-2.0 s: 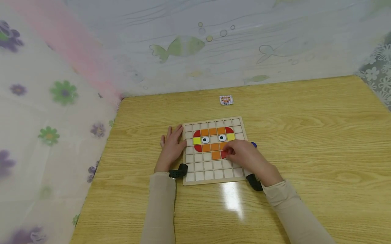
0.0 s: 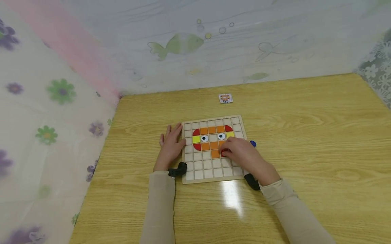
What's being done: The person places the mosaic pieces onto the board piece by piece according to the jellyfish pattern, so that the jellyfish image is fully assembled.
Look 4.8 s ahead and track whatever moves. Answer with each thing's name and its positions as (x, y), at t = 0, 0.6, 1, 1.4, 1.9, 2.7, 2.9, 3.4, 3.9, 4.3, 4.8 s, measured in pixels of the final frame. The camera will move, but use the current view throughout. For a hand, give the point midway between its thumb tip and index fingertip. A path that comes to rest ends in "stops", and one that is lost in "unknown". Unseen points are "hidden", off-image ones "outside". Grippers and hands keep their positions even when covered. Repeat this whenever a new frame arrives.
red quarter-circle tile: hidden hidden (261, 164) (261, 164) (261, 164) (264, 159) (265, 157) (263, 153) (251, 149) (241, 147) (231, 149)
right hand: (219, 153) (224, 149) (238, 142) (252, 145) (256, 156) (261, 159) (262, 157) (259, 151) (247, 148) (237, 146) (226, 148)

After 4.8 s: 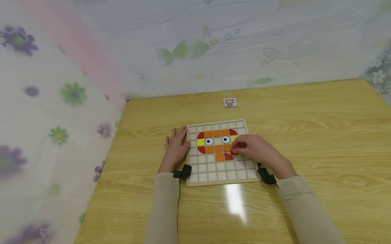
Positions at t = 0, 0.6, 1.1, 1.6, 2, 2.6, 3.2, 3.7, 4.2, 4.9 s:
red quarter-circle tile: (235, 152) (220, 155) (211, 155) stops
right hand: (230, 151) (216, 152) (209, 153) (209, 157) (210, 151) (236, 144) (254, 144) (255, 147) (253, 145) (253, 141)

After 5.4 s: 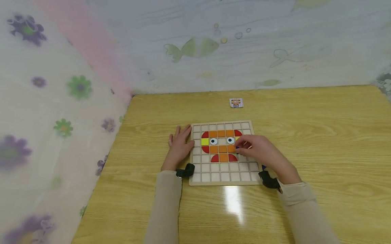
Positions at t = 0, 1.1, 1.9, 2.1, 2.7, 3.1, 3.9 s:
blue semicircle tile: (238, 148) (215, 168) stops
right hand: (234, 149) (211, 164) (211, 163) (212, 161) (238, 149) (251, 147) (258, 150)

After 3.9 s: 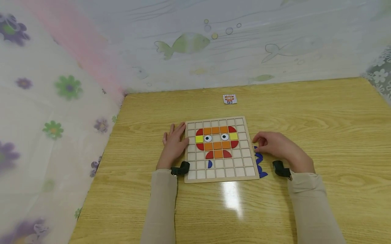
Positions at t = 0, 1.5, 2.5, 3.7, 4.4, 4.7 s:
blue semicircle tile: (256, 148) (256, 139) (213, 170) (211, 173) stops
right hand: (252, 146) (251, 141) (210, 167) (209, 167) (231, 151) (242, 149)

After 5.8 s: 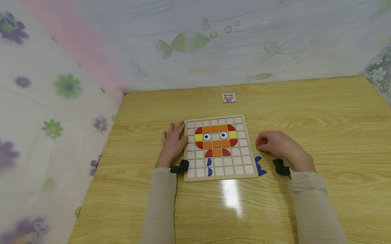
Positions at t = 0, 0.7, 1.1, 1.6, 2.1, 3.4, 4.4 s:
blue semicircle tile: (258, 147) (259, 142) (255, 140) (239, 145) (230, 156) (219, 163) (218, 163)
right hand: (255, 148) (255, 143) (250, 141) (235, 147) (226, 153) (215, 160) (216, 163)

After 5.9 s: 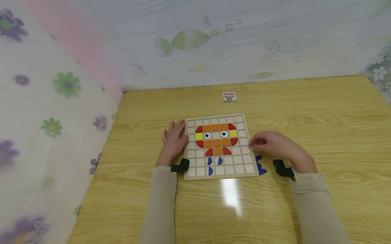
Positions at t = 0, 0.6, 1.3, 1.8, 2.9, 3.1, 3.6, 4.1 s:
blue semicircle tile: (258, 158) (258, 155) (258, 148) (258, 145) (229, 168) (228, 167) (225, 167) (222, 171)
right hand: (249, 147) (256, 156) (255, 150) (253, 146) (222, 164) (221, 164) (218, 163) (217, 167)

